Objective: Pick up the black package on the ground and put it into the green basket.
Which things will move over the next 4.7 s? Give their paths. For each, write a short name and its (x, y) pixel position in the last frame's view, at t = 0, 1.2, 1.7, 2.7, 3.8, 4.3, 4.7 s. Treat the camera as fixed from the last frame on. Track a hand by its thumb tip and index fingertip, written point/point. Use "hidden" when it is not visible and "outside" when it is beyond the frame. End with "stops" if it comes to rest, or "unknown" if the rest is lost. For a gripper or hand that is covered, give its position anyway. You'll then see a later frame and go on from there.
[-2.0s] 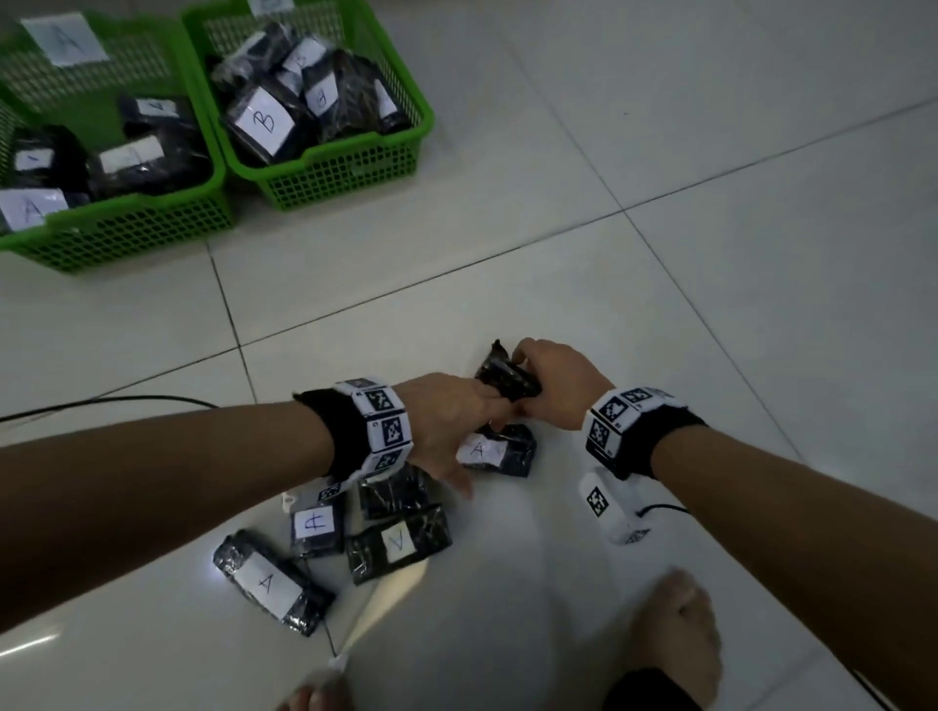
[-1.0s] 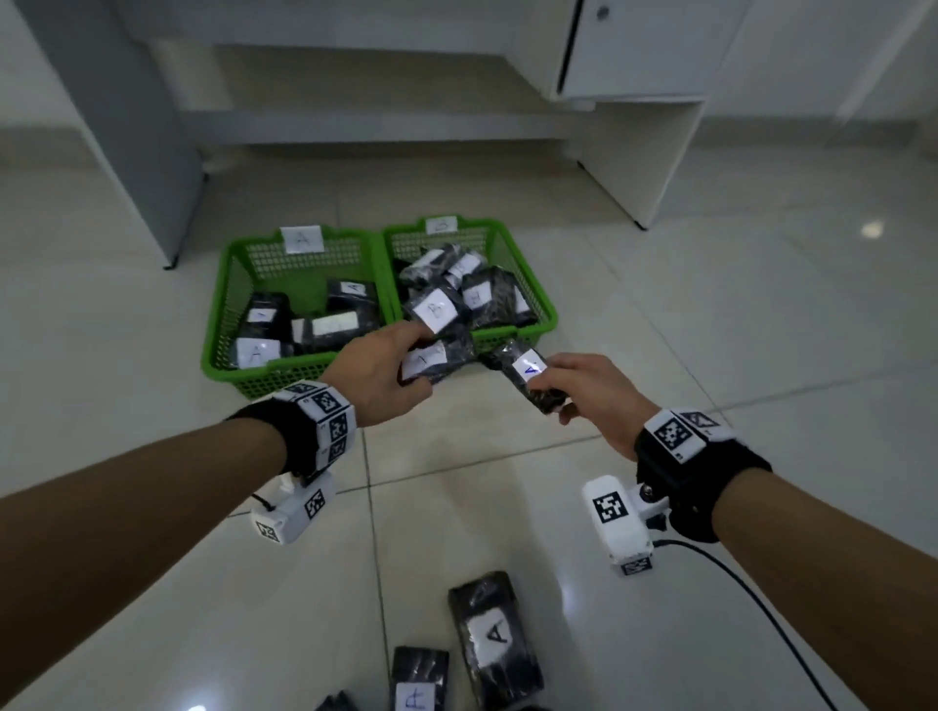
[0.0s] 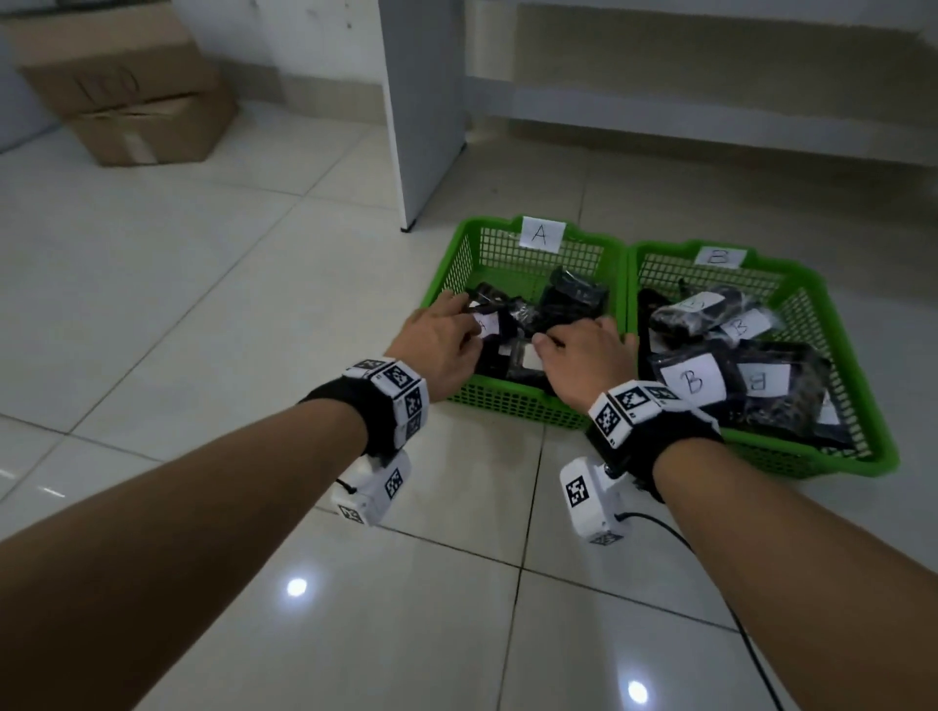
long black package labeled A: hidden outside (437, 406) (513, 330) (507, 335) stops
short black package labeled A: hidden outside (565, 497) (574, 325) hidden hidden hidden
wide black package labeled A: outside outside outside hidden outside (674, 499) (620, 342)
long black package labeled A: outside outside outside hidden outside (514, 594) (473, 274)
left hand: (473, 339)/(475, 335) outside (423, 471)/(394, 434) (518, 368)/(505, 355) outside (477, 665)/(480, 586) (455, 306)/(450, 276)
right hand: (541, 330)/(547, 346) outside (538, 546)/(558, 471) (574, 339)/(593, 303) outside (659, 547)/(710, 433) (612, 389)/(661, 320)

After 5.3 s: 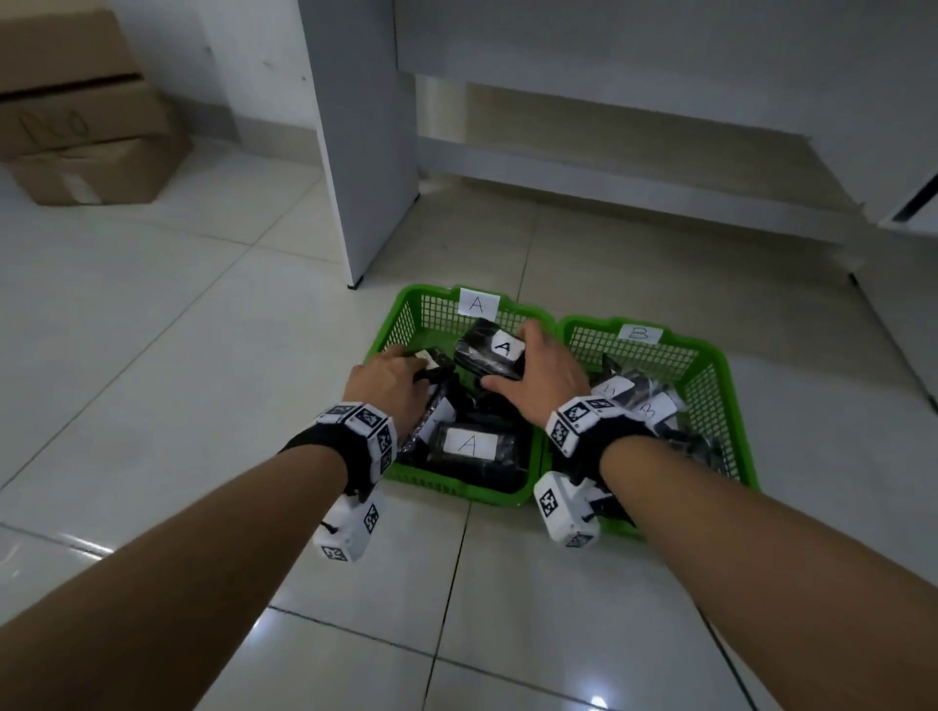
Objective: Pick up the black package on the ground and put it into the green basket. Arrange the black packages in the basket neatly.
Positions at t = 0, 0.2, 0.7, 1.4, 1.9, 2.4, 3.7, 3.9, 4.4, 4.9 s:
wide black package labeled A: (491, 349) (480, 363) (515, 368) hidden hidden hidden hidden hidden hidden hidden
slim shiny package labeled B: (619, 388) (619, 388) (622, 381) (627, 371) (651, 329) (610, 310) (623, 376) (623, 388) stops
slim shiny package labeled B: (658, 408) (658, 408) (653, 407) (645, 406) (677, 387) (674, 369) (630, 414) stops
wide glossy black package labeled B: hidden hidden hidden hidden hidden (670, 410) (669, 406) (700, 387) (713, 384) (715, 384)
small black package labeled B: hidden hidden hidden hidden hidden (625, 364) (625, 364) (625, 364) (628, 369) (649, 367)
left hand: (425, 378)/(424, 369) (414, 369)/(413, 362) (503, 314)/(487, 315) (617, 403)/(610, 359) (638, 373)/(635, 318) (614, 345)/(590, 319) (637, 383)/(582, 381) (624, 367)/(599, 359) (670, 390)/(603, 379) (652, 374)/(618, 375)
right hand: (482, 379)/(519, 336) (466, 396)/(499, 343) (527, 320)/(550, 331) (650, 412)/(663, 382) (709, 382)/(696, 358) (702, 365)/(686, 359) (666, 406)/(670, 395) (702, 368)/(716, 376) (721, 375)/(740, 383) (720, 373)/(741, 384)

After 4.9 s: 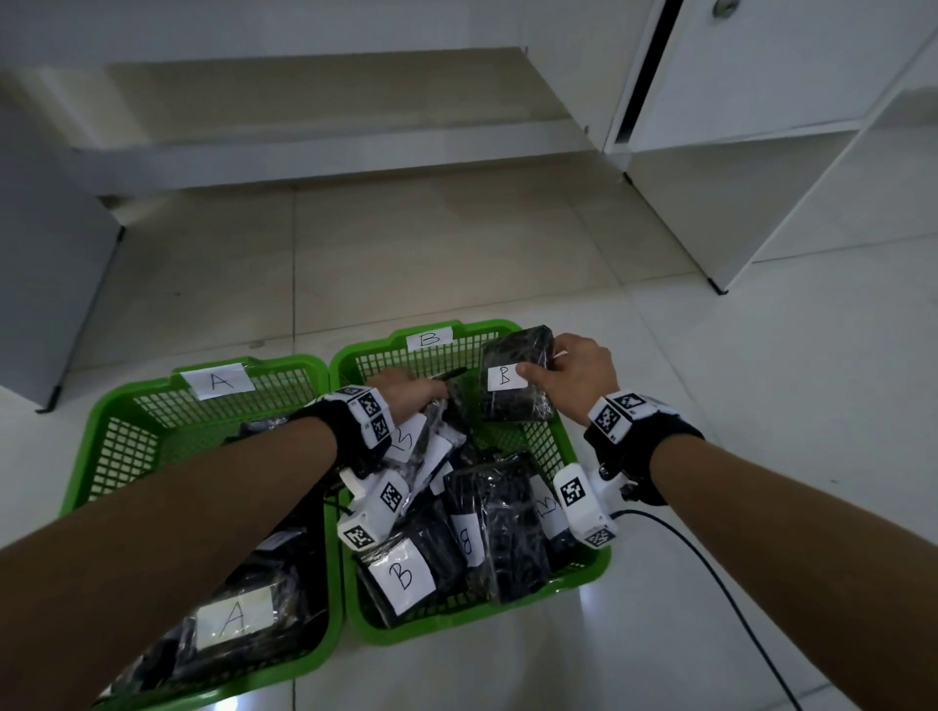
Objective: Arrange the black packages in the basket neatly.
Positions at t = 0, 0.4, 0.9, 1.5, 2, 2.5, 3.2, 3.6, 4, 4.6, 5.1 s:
slim shiny package labeled B: (415, 437) (415, 437) (415, 437) (415, 437) (412, 458) (410, 453) (420, 458) (443, 448) (486, 421) (467, 457) (467, 457)
slim shiny package labeled B: (437, 457) (437, 457) (437, 457) (437, 457) (437, 457) (437, 457) (457, 462) (471, 466) (511, 444) (491, 486) (491, 486)
wide glossy black package labeled B: (516, 375) (483, 378) (455, 394) (453, 420) (447, 464) (447, 464) (447, 464) (447, 464) (447, 464) (407, 427) (406, 414)
flat black package labeled B: (403, 473) (403, 473) (403, 473) (403, 473) (403, 473) (403, 473) (403, 473) (403, 473) (393, 466) (381, 453) (388, 466)
small black package labeled B: (447, 380) (424, 361) (399, 357) (415, 361) (533, 376) (517, 427) hidden hidden hidden hidden hidden
left hand: (452, 388)/(423, 395) (428, 379)/(409, 362) (409, 372)/(381, 366) (438, 368)/(413, 358) (446, 404)/(406, 376) (420, 397)/(398, 385) (390, 469)/(402, 393) (394, 411)/(402, 427) (393, 424)/(395, 413) (374, 417)/(397, 388) (373, 448)/(381, 401)
right hand: (516, 363)/(542, 363) (507, 370)/(518, 343) (480, 408)/(471, 384) (430, 348)/(426, 354) (524, 342)/(525, 342) (527, 430)/(518, 435) (420, 443)/(457, 418) (440, 445)/(443, 426) (476, 404)/(517, 375) (445, 414)/(441, 385) (441, 391)/(437, 371)

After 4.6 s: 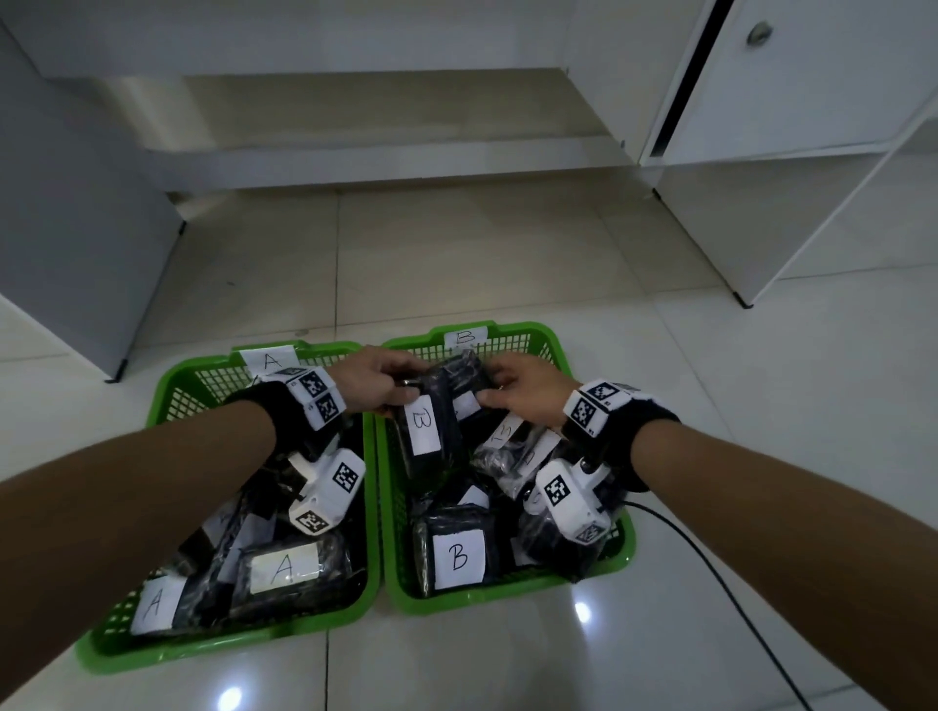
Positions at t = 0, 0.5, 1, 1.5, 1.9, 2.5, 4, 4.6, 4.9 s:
wide glossy black package labeled B: (463, 388) (456, 384) (468, 326) (443, 374) (453, 393) (456, 400) (441, 413) (440, 409) (462, 403)
flat black package labeled B: (425, 425) (430, 439) (443, 473) (425, 442) (425, 442) (425, 442) (423, 375) (512, 349) (517, 370)
left hand: (415, 398)/(436, 373) (412, 427)/(419, 386) (442, 455)/(455, 477) (434, 411)/(442, 347) (447, 448)/(452, 360) (447, 444)/(448, 366) (399, 369)/(394, 373) (441, 395)/(450, 367) (449, 445)/(453, 377)
right hand: (479, 400)/(475, 375) (476, 379)/(472, 362) (500, 320)/(497, 310) (464, 377)/(473, 382) (489, 390)/(485, 391) (502, 409)/(512, 400) (511, 401)/(516, 406) (536, 337)/(535, 336) (541, 365)/(541, 367)

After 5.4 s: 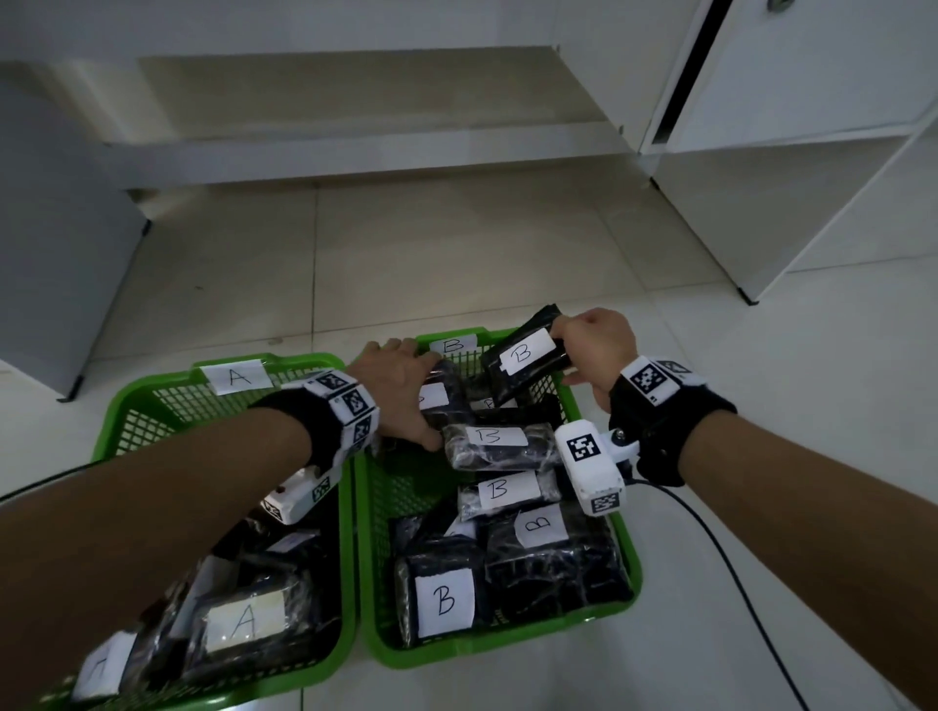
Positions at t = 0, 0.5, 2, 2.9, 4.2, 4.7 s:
slim shiny package labeled B: (500, 444) (500, 444) (439, 374) (443, 410) hidden hidden
slim shiny package labeled B: (507, 491) (507, 491) (507, 491) (530, 454) (542, 473) hidden
wide glossy black package labeled B: (440, 393) (391, 337) (377, 319) (411, 350) (525, 394) (484, 415)
flat black package labeled B: (523, 353) (458, 374) (391, 446) stops
wide black package labeled B: hidden hidden (444, 481) (444, 481) (477, 443) (366, 406)
left hand: (442, 451)/(435, 363) (413, 362)/(364, 317) (405, 318)/(355, 324) (454, 337)/(392, 305) (470, 459)/(447, 459) (348, 392)/(348, 408)
right hand: (550, 333)/(551, 338) (484, 353)/(474, 343) (471, 371)/(460, 355) (527, 435)/(547, 430) (552, 360)/(566, 367) (499, 373)/(503, 348)

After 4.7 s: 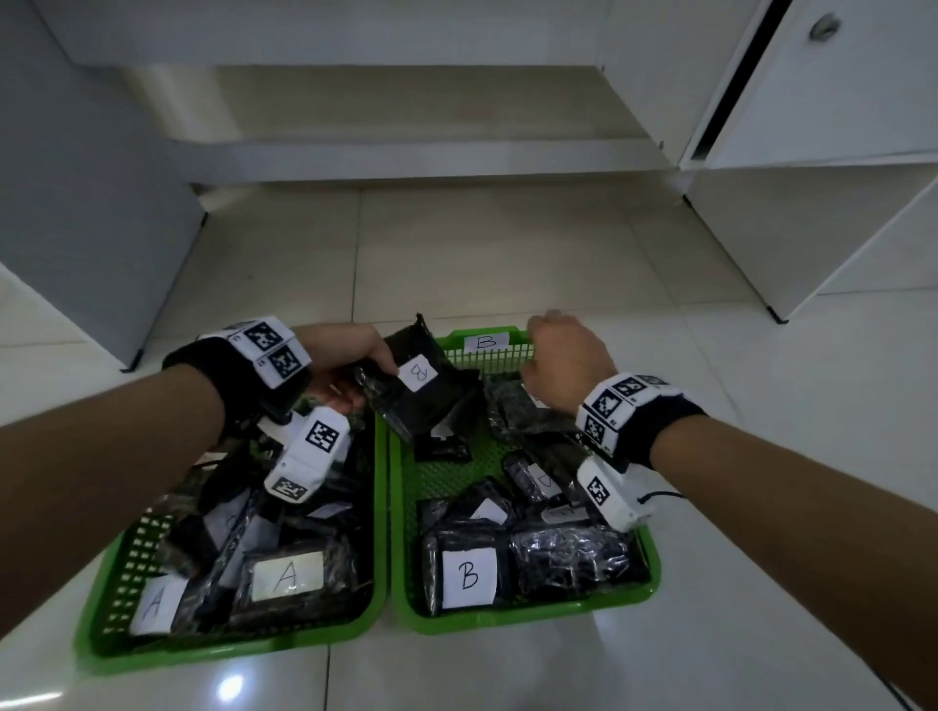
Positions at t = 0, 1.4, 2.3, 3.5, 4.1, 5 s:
wide glossy black package labeled B: (516, 406) (519, 404) (519, 404) (519, 404) (489, 346) (475, 341)
flat black package labeled B: (443, 443) (488, 321) (531, 326) (550, 305) (547, 296) (539, 388)
wide black package labeled B: (418, 381) (455, 395) (462, 433) (451, 428) stops
left hand: (392, 375)/(390, 390) (441, 422)/(461, 342) (448, 450)/(431, 408) (394, 363)/(390, 347) (488, 331)/(470, 333) (449, 353)/(460, 337)
right hand: (531, 368)/(536, 346) (498, 351)/(521, 345) (516, 349)/(538, 346) (540, 312)/(549, 318) (542, 302)/(539, 305) (544, 371)/(551, 376)

